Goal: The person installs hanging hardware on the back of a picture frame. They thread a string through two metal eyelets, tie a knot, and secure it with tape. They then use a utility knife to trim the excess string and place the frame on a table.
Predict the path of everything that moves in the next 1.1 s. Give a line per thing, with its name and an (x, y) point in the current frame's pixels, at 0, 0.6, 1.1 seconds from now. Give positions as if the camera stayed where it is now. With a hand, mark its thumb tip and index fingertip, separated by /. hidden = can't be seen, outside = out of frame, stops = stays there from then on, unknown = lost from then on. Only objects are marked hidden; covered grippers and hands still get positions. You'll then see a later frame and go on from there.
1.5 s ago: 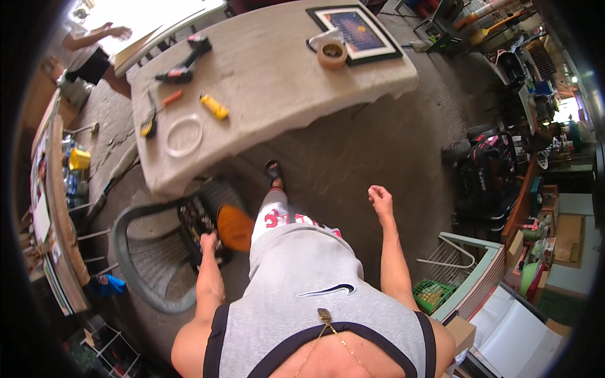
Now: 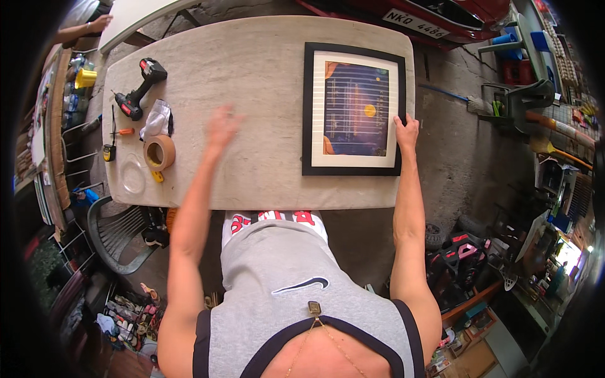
black picture frame: (354, 110) (352, 104) (245, 122)
left hand: (238, 117)/(230, 106) (308, 103)/(285, 103) (180, 113)/(180, 104)
right hand: (394, 117)/(407, 114) (410, 111)/(405, 116) (376, 100)/(352, 96)

